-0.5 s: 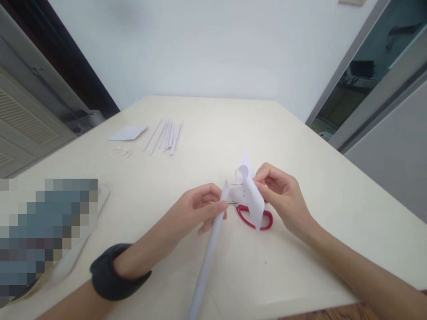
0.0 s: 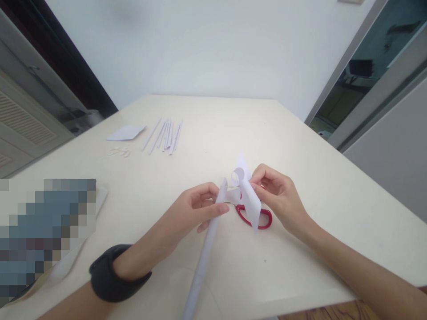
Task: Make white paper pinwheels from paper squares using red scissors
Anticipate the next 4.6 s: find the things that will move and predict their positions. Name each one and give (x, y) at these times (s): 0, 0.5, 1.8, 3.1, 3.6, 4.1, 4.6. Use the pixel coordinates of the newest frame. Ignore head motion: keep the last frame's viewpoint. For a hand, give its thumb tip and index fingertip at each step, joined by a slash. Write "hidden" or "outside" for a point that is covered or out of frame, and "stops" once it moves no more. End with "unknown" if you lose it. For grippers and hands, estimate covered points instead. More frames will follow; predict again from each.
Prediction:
white paper pinwheel head: (246, 190) (242, 196) (236, 197) (240, 195) (241, 200) (247, 186) (260, 175)
rolled white paper stick: (206, 252) (212, 253) (217, 262) hidden (201, 272) (197, 263) (204, 249)
left hand: (229, 204)/(223, 208) (236, 210)/(222, 211) (237, 213)/(229, 222) unknown
right hand: (249, 185)/(254, 192) (245, 190)/(250, 196) (241, 197)/(246, 204) (254, 195)/(235, 185) (246, 202)/(230, 194) (251, 188)/(238, 183) (262, 177)/(250, 174)

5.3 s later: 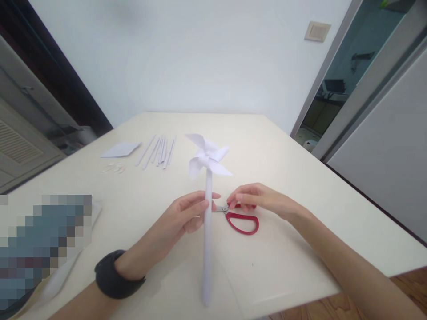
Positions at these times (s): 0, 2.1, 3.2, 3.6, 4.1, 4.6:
white paper pinwheel head: (207, 158) hidden (276, 143) stops
rolled white paper stick: (207, 233) hidden (294, 163) stops
left hand: (210, 202)/(218, 198) (213, 205)/(214, 213) (215, 211)/(214, 218) (204, 206)/(206, 212) (165, 187)/(169, 183) (150, 181)/(139, 173)

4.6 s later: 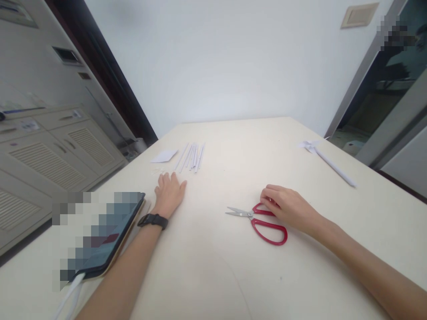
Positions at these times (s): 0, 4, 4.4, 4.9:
red scissors: (260, 220) (267, 194) (280, 202) (280, 202)
white paper square: hidden (189, 129) (251, 170) (248, 200)
white paper square: hidden hidden (275, 169) (259, 190)
left hand: (186, 182)/(177, 175) (179, 129)/(177, 126) (233, 179)/(219, 181) (236, 203)/(228, 199)
right hand: (265, 198)/(267, 207) (268, 196)/(266, 194) (285, 175)/(266, 178) (272, 187)/(280, 198)

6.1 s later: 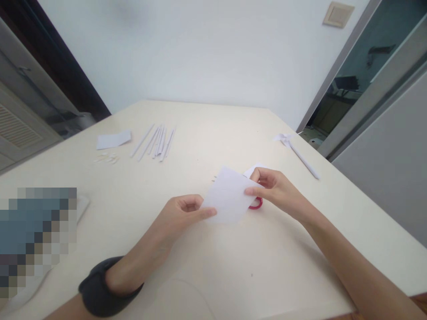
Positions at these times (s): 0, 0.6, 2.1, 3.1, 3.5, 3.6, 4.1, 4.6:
white paper square: (223, 199) (227, 191) (228, 186) (221, 199) (221, 200) (221, 200) (230, 213) (230, 212)
white paper square: (233, 191) (279, 145) (257, 181) stops
left hand: (216, 208)/(210, 217) (212, 209)/(217, 205) (215, 204)/(225, 208) (218, 213)/(228, 212) (219, 212)/(229, 211) (219, 210)/(228, 208) (227, 223)/(229, 232) (230, 226)/(231, 235)
right hand: (248, 191)/(256, 192) (293, 152)/(281, 150) (246, 187)/(239, 185) (248, 204)/(216, 204) (244, 204)/(214, 205) (242, 206)/(213, 205) (226, 225)/(223, 199) (229, 225)/(229, 214)

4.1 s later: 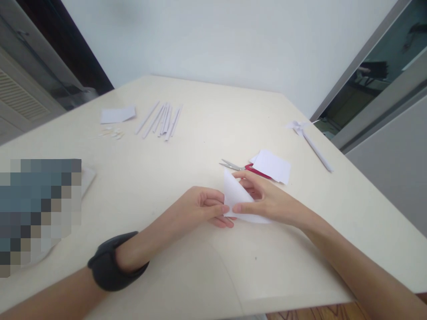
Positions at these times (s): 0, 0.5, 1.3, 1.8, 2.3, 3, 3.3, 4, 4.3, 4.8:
white paper square: (238, 197) (237, 196) (238, 196) (238, 196) (242, 200) (245, 193) (246, 191) (245, 191) (243, 189) (240, 179)
left hand: (234, 207)/(235, 215) (238, 209)/(237, 219) (237, 211)/(238, 220) (234, 214)/(230, 219) (231, 212)/(228, 211) (232, 201)/(230, 203) (233, 205)/(230, 206) (231, 199)/(228, 207) (228, 197)/(226, 207) (225, 188)/(223, 198)
right hand: (234, 208)/(231, 183) (236, 208)/(236, 198) (235, 209)/(234, 197) (237, 210)/(238, 199) unknown

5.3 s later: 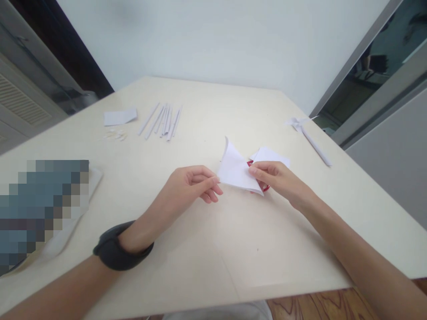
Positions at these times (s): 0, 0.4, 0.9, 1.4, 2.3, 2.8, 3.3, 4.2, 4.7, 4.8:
white paper square: (236, 170) (233, 167) (226, 160) (240, 178) (249, 197) (249, 199) (249, 203) (234, 188) (229, 190) (229, 192)
left hand: (221, 179)/(220, 188) (220, 179)/(219, 188) (215, 172)/(214, 181) (223, 183)/(220, 192) (231, 199)/(226, 208) (231, 200)/(226, 210) (232, 205)/(227, 213) (227, 184)/(227, 187) (224, 181)/(225, 186) (223, 179)/(224, 187)
right hand: (249, 171)/(256, 188) (249, 172)/(255, 184) (250, 170)/(256, 181) (255, 164)/(249, 175) (248, 177)/(266, 184) (252, 169)/(259, 181) (252, 170)/(258, 177) (247, 174)/(247, 182) (237, 192)/(244, 214) (237, 193)/(245, 215)

